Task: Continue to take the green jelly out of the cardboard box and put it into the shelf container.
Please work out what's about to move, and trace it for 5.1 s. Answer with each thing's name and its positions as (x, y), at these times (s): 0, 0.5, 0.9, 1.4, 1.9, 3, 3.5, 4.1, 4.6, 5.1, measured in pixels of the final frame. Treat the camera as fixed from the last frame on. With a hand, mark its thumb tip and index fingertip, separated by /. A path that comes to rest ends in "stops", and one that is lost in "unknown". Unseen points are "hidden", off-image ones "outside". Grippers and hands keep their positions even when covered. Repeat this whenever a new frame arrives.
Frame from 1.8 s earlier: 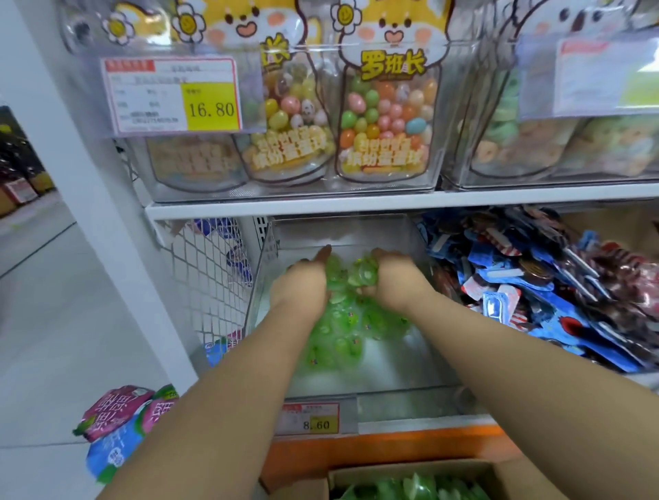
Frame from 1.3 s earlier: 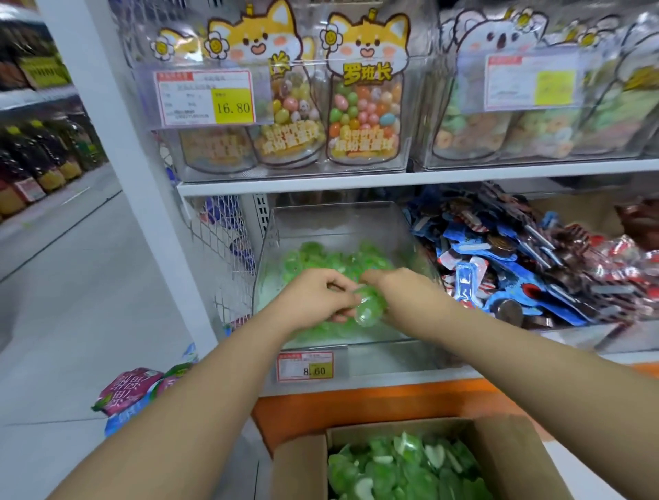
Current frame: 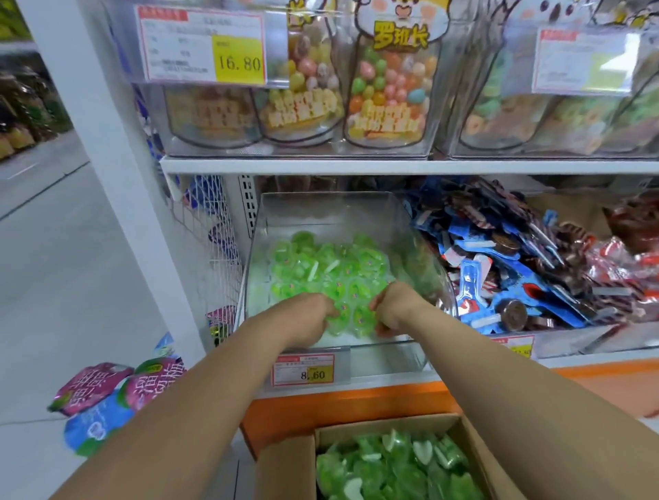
green jelly cup: hidden hidden hidden hidden (401, 259) (367, 317) hidden hidden hidden hidden
left hand: (321, 320)/(338, 307) (326, 305)/(338, 295) (351, 260)/(370, 245) (358, 267)/(380, 245) (426, 261)/(401, 251) (374, 296)/(376, 298) (364, 321)/(384, 304) (385, 325)/(391, 287) (398, 330)/(389, 289) (372, 331)/(354, 295)
right hand: (379, 316)/(372, 309) (379, 291)/(369, 287) (440, 292)/(431, 279) (440, 276)/(431, 270) (403, 275)/(408, 235) (439, 275)/(428, 256) (440, 278)/(428, 266) (439, 286)/(431, 275) stops

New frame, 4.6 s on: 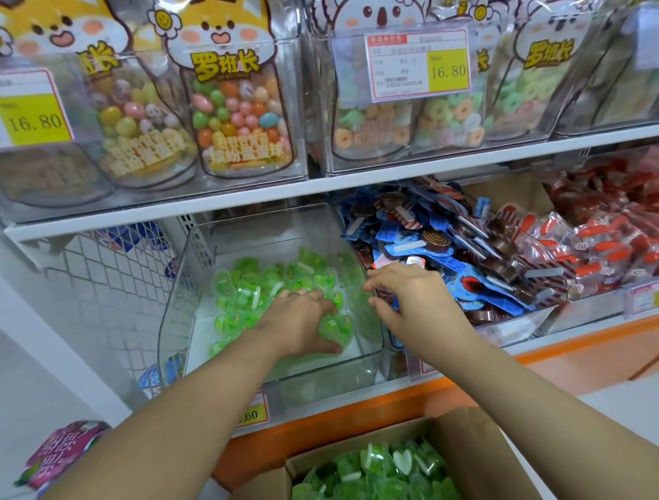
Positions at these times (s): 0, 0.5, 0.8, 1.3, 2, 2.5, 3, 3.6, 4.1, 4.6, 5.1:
green jelly cup: hidden hidden hidden hidden hidden hidden (332, 306) (325, 317) (337, 348) (345, 348) (345, 348)
left hand: (346, 347)/(337, 304) (319, 353)/(301, 316) (317, 351)/(304, 313) (342, 341)/(344, 309) (304, 260)/(303, 233) (309, 263)/(313, 247) (327, 288)/(342, 279) (311, 313)/(311, 310) (325, 348)/(325, 335) (332, 352)/(343, 325) (330, 352)/(341, 320)
right hand: (369, 301)/(361, 290) (370, 298)/(362, 286) (370, 298)/(362, 287) (368, 298)/(360, 287) (370, 278)/(364, 276) (373, 274)/(366, 272) (336, 291)/(333, 272) (349, 283)/(351, 272) (367, 283)/(363, 278) (370, 284)/(361, 278) (370, 287)/(360, 283)

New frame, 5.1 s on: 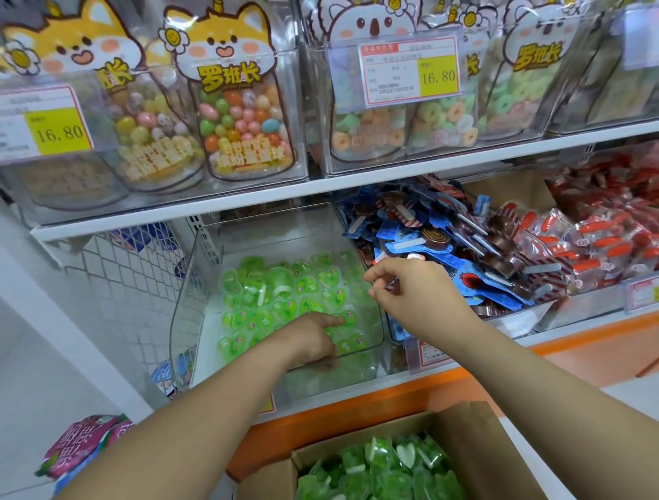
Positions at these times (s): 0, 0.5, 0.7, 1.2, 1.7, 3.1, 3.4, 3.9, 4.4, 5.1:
green jelly cup: hidden hidden hidden hidden hidden (300, 295) (309, 317) (311, 363) (314, 374) hidden
left hand: (333, 347)/(344, 316) (339, 348)/(359, 322) (338, 350)/(367, 325) (344, 348)/(366, 324) (295, 297)/(296, 269) (277, 287)/(282, 272) (298, 326)/(290, 317) (303, 359)/(304, 353) (314, 380)/(308, 375) (307, 339)/(313, 312)
right hand: (370, 283)/(361, 279) (366, 284)/(357, 277) (371, 309)/(362, 290) (369, 301)/(360, 285) (357, 304)/(349, 290) (305, 287)/(307, 288) (327, 297)/(318, 306) (347, 285)/(338, 282) stops

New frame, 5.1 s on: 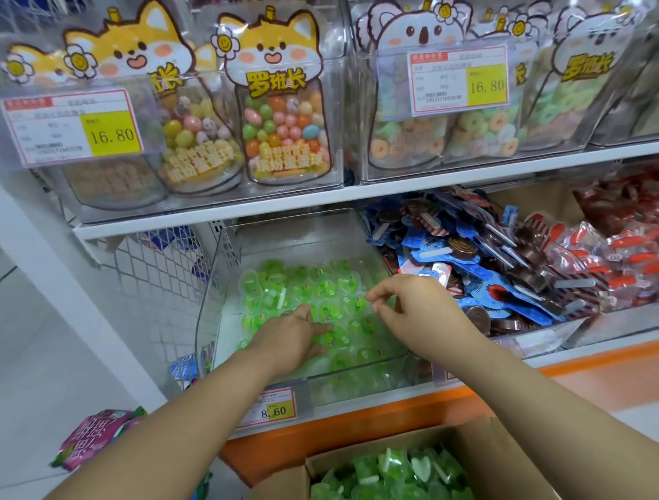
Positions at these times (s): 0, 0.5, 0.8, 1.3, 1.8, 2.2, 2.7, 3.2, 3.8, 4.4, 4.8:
green jelly cup: hidden hidden (251, 278) (316, 286) (294, 318) (304, 358) (314, 362) hidden hidden hidden hidden
green jelly cup: hidden hidden hidden hidden hidden hidden hidden (264, 281) (254, 287) (260, 301) (270, 305)
left hand: (327, 345)/(334, 318) (273, 299)/(258, 282) (254, 294)/(264, 292) (303, 294)/(301, 293) (286, 320)/(280, 302) (301, 370)/(296, 344) (301, 368)/(303, 360) (255, 342)/(265, 339) (217, 325)/(229, 320) (255, 309)/(252, 308) (256, 318)/(251, 325)
right hand: (375, 294)/(362, 291) (333, 305)/(320, 303) (329, 307)/(319, 306) (318, 293)/(312, 282) (309, 310)/(306, 302) (330, 357)/(320, 349) (334, 352)/(329, 353) (273, 287)/(272, 276) (271, 282)/(274, 287) (261, 290)/(259, 294) (289, 293)/(286, 296)

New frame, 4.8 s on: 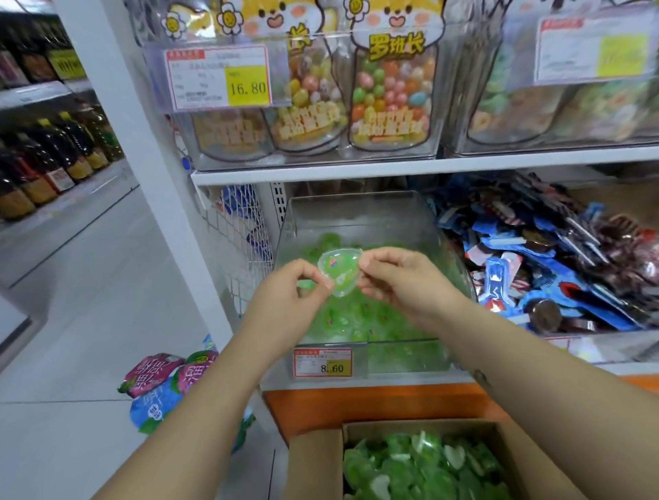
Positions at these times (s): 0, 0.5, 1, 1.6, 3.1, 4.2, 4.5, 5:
green jelly cup: (341, 271) (335, 330) (333, 319) (333, 319) hidden hidden hidden hidden
green jelly cup: (329, 242) (329, 242) (329, 242) (325, 243) (312, 323) hidden hidden hidden
left hand: (328, 280)/(324, 286) (304, 304)/(312, 299) (299, 291)/(304, 290) (290, 270)/(299, 269) (285, 282)/(297, 274) (311, 315)/(320, 305) (312, 329)/(310, 316) (312, 329)/(314, 311)
right hand: (359, 263)/(357, 264) (339, 319)/(338, 325) (344, 273)/(341, 266) (323, 251)/(324, 232) (310, 324)/(308, 329) (350, 338)/(341, 318) (341, 343)/(336, 324) (351, 339)/(326, 320)

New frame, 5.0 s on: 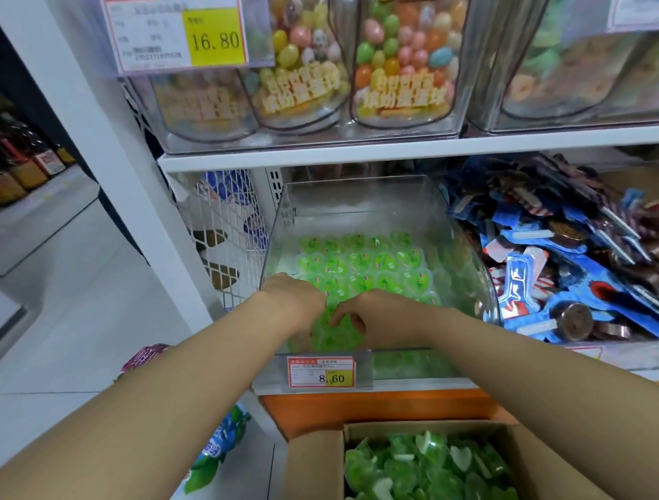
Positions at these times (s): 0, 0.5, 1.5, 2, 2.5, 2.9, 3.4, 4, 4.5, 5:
left hand: (309, 329)/(311, 308) (298, 321)/(298, 318) (333, 341)/(327, 320) (345, 318)/(348, 315) (441, 432)/(443, 431) outside/(403, 484) outside outside outside outside/(402, 499)
right hand: (352, 340)/(325, 319) (358, 340)/(343, 316) (403, 320)/(391, 313) (417, 317)/(423, 325) (497, 437)/(488, 435) outside/(476, 491) outside outside outside outside/(446, 493)

